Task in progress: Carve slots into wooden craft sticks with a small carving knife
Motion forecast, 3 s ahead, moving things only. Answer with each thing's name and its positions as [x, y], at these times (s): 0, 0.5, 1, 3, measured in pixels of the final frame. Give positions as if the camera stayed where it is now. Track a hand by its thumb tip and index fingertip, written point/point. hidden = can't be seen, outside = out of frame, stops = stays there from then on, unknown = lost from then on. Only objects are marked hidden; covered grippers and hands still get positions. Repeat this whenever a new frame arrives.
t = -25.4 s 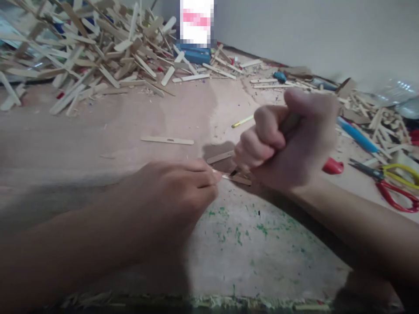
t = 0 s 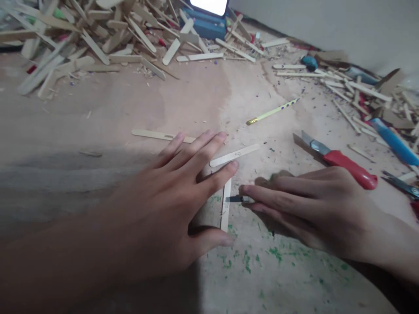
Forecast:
small carving knife: [247, 200] [247, 196] [246, 195] [345, 118]
left hand: [226, 228]/[235, 167] [227, 236]/[232, 166] [205, 189]/[227, 195] [199, 224]/[223, 218]
right hand: [256, 205]/[241, 193] [256, 202]/[242, 193] [258, 202]/[242, 193] [354, 113]/[306, 117]

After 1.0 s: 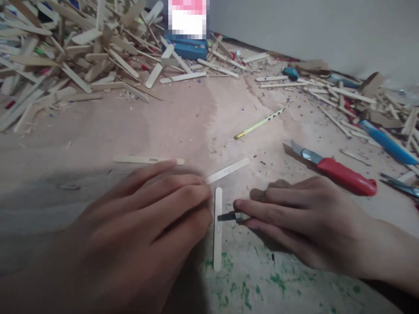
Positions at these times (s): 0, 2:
small carving knife: [239, 215] [329, 130]
left hand: [192, 215]/[217, 219] [191, 252]/[217, 241]
right hand: [251, 223]/[235, 213] [336, 126]/[291, 128]

